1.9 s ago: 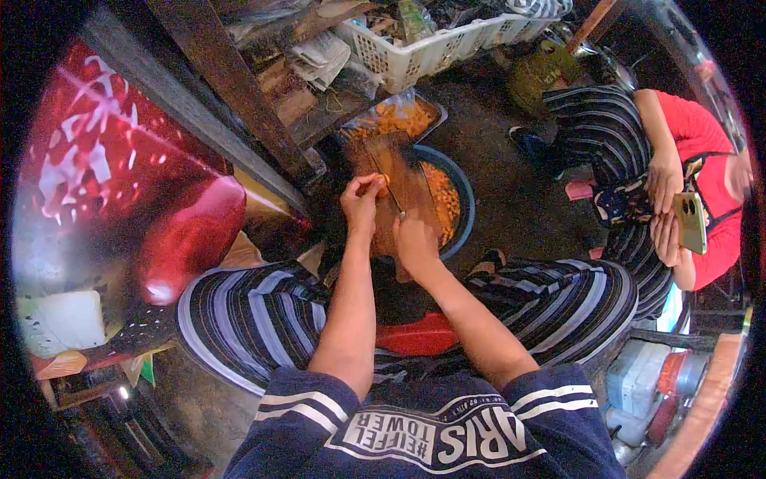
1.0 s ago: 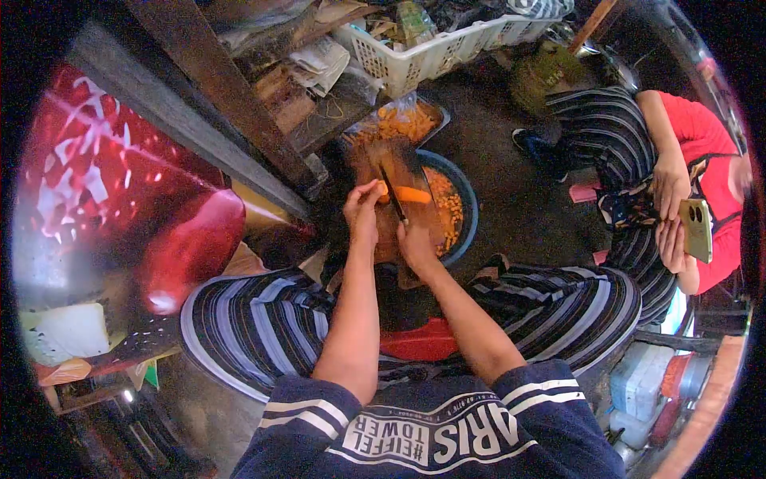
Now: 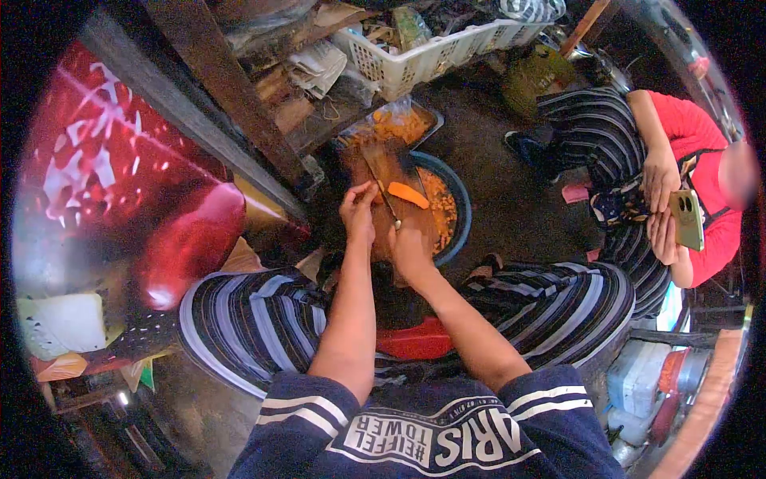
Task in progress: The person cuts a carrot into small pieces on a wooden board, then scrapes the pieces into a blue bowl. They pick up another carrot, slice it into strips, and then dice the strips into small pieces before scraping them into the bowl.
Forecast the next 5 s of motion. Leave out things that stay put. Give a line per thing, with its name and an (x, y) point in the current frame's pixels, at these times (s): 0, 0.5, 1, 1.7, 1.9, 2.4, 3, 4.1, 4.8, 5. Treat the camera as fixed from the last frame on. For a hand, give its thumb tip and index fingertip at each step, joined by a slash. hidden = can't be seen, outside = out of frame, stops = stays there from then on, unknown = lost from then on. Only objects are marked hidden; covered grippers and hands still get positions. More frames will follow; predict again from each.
kitchen knife: (384, 194) (385, 202) (384, 206) (382, 195) (381, 196) (382, 201) (385, 212) (446, 169) (420, 190) (404, 211)
peeled carrot piece: (377, 188) (377, 186) (378, 189) (375, 195) (374, 196) (376, 189) (376, 185) (381, 217) stops
curved carrot slices: (408, 194) (408, 194) (408, 194) (408, 194) (408, 194) (408, 194) (408, 194) (420, 195) (389, 162) (389, 163)
left hand: (375, 186)/(370, 184) (373, 189)/(371, 186) (373, 190)/(371, 184) (370, 192)/(367, 185) (370, 192)/(367, 186) (370, 189)/(368, 185) (385, 193)/(376, 178) (412, 202)/(422, 190) (365, 164)/(362, 154) (370, 209)/(366, 195)
right hand: (392, 228)/(403, 230) (391, 227)/(405, 224) (387, 222)/(399, 221) (394, 234)/(407, 237) (393, 232)/(405, 237) (386, 221)/(397, 222) (385, 223)/(396, 222) (447, 197)/(450, 200) (429, 217)/(435, 218) (413, 243)/(424, 244)

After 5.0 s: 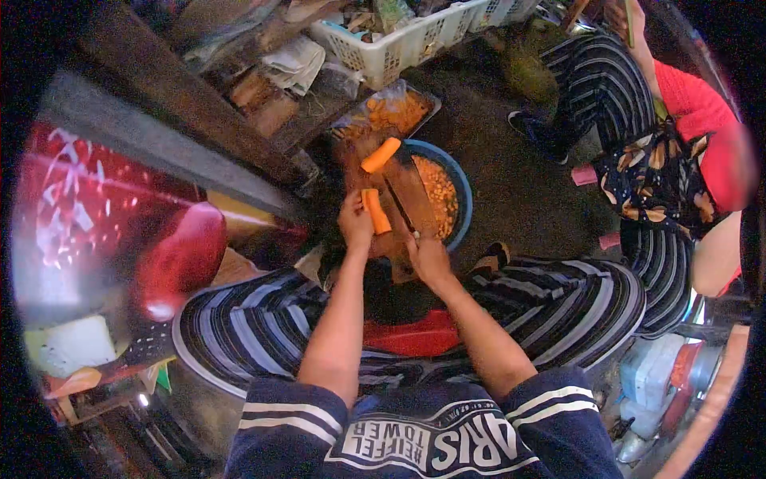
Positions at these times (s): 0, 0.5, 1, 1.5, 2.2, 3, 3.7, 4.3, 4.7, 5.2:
kitchen knife: (399, 206) (401, 217) (398, 222) (395, 219) (392, 216) (389, 218) (388, 222) (384, 220) (385, 220) (429, 192)
peeled carrot piece: (376, 212) (389, 213) (387, 214) (387, 213) (388, 213) (389, 214) (389, 213) (389, 213) (389, 211) (409, 209)
left hand: (364, 205)/(359, 191) (393, 236)/(390, 208) (392, 234)/(384, 209) (391, 232)/(386, 208) (390, 232)/(381, 209) (388, 232)/(381, 209) (387, 236)/(382, 218) (385, 235)/(381, 215) (388, 236)/(382, 217) (402, 227)/(388, 203)
right hand: (409, 239)/(421, 239) (414, 248)/(426, 245) (408, 252)/(418, 250) (404, 247)/(414, 253) (407, 249)/(416, 244) (400, 246)/(407, 251) (400, 249)/(410, 251) (395, 250)/(404, 253) (397, 250)/(407, 255) (438, 223)/(451, 223)

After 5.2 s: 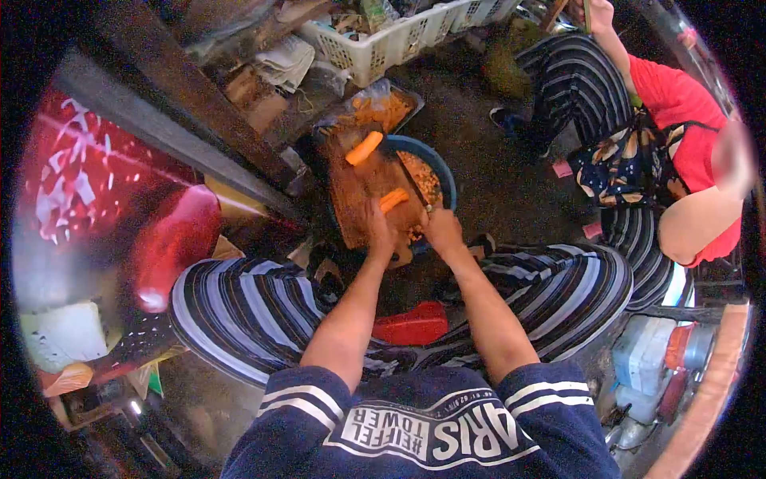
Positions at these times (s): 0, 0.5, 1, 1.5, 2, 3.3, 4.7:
kitchen knife: (412, 182) (405, 186) (402, 183) (400, 185) (396, 184) (381, 193) (370, 192)
peeled carrot piece: (393, 200) (388, 201) (386, 199) (383, 200) (379, 202) (374, 206) (369, 206)
left hand: (386, 217)/(373, 194) (382, 215)/(375, 191) (371, 213)/(371, 202) (370, 213)/(371, 202) stops
right hand: (422, 210)/(433, 211) (418, 217)/(429, 218) (414, 218)/(424, 216) (412, 217)/(420, 216) (403, 215)/(410, 218) (396, 220)/(403, 215) (381, 220)/(391, 222)

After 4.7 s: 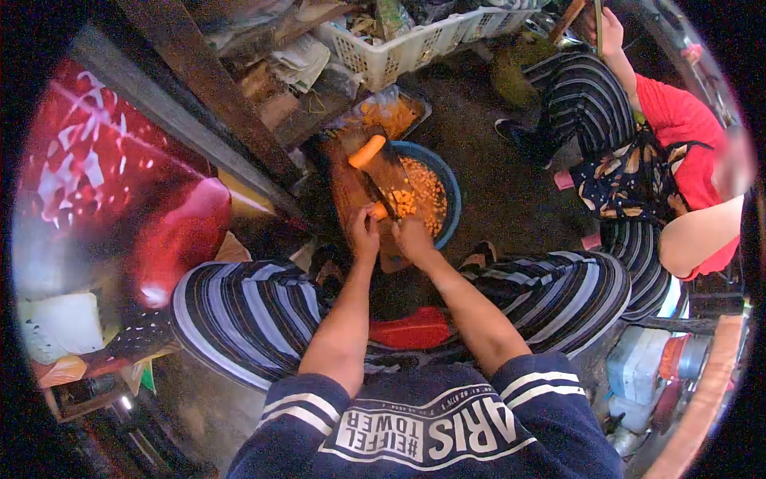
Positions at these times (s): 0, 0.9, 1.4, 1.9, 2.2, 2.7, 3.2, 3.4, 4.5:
kitchen knife: (381, 196) (376, 202) (376, 208) (375, 212) (378, 211) (373, 214) (379, 217) (376, 228) (434, 192)
left hand: (375, 213)/(373, 204) (372, 217)/(368, 212) (372, 216)/(369, 210) (369, 217)/(366, 210) (370, 217)/(367, 211) (368, 217)/(366, 215) (365, 225)/(351, 205) (369, 232)/(349, 213) (443, 201)/(447, 193)
right hand: (390, 225)/(399, 228) (393, 231)/(402, 226) (392, 236)/(403, 231) (391, 238)/(400, 239) (393, 240)/(404, 237) (389, 247)/(400, 239) (401, 240)/(405, 235) (399, 249)/(404, 242) (449, 215)/(452, 202)

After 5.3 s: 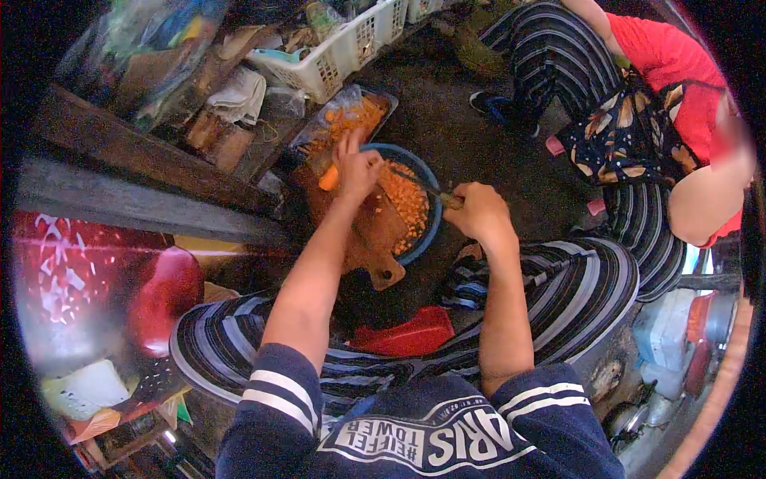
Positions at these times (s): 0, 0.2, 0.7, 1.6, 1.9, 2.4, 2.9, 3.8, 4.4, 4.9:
kitchen knife: (421, 184) (391, 196) (400, 190) (389, 203) (370, 210) (360, 212) (359, 209) (357, 211) (354, 210) (351, 216)
curved carrot slices: (334, 174) (342, 162) (343, 186) (358, 206) stops
left hand: (381, 160)/(377, 163) (349, 167)/(339, 151) (345, 198)/(321, 180) (363, 227)/(354, 199) (362, 224)/(352, 199) (361, 223)/(351, 202) (360, 226)/(349, 202) (359, 228)/(350, 205) stops
right hand: (454, 209)/(462, 201) (411, 221)/(418, 208) (412, 218)/(423, 210) (404, 226)/(414, 223) (386, 234)/(395, 224) (376, 238)/(386, 229) (369, 232)/(381, 231) (369, 236)/(380, 236) stops

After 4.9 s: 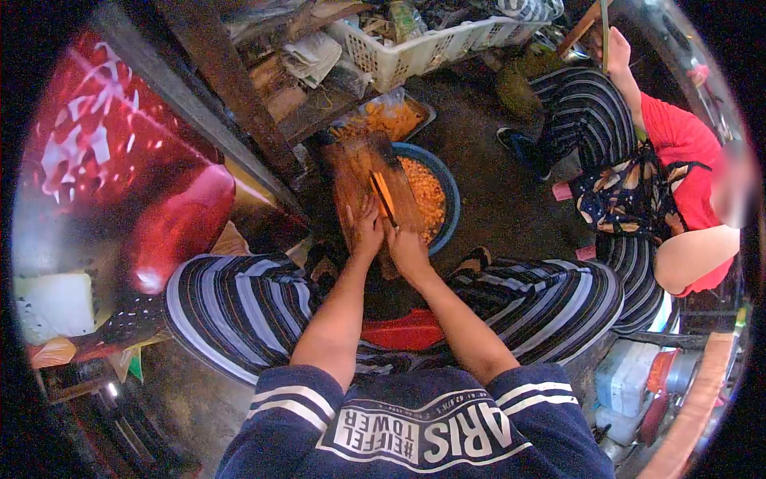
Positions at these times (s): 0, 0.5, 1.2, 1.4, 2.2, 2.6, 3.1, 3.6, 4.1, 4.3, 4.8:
kitchen knife: (383, 201) (380, 200) (406, 186) (417, 183) (404, 189) (406, 186) (403, 189) (393, 197) (393, 196) (400, 190) (387, 196)
left hand: (377, 216)/(377, 194) (376, 216)/(375, 199) (391, 208)/(371, 188) (387, 212)/(371, 190) (372, 214)/(371, 200) stops
right hand: (392, 226)/(401, 228) (384, 230)/(395, 235) (407, 213)/(413, 214) (425, 208)/(433, 211) (415, 217)/(425, 218) (415, 215)/(424, 217) (412, 216)/(419, 216) (406, 221)/(414, 228) (402, 222)/(411, 226) (405, 217)/(412, 220) (400, 224)/(408, 228)

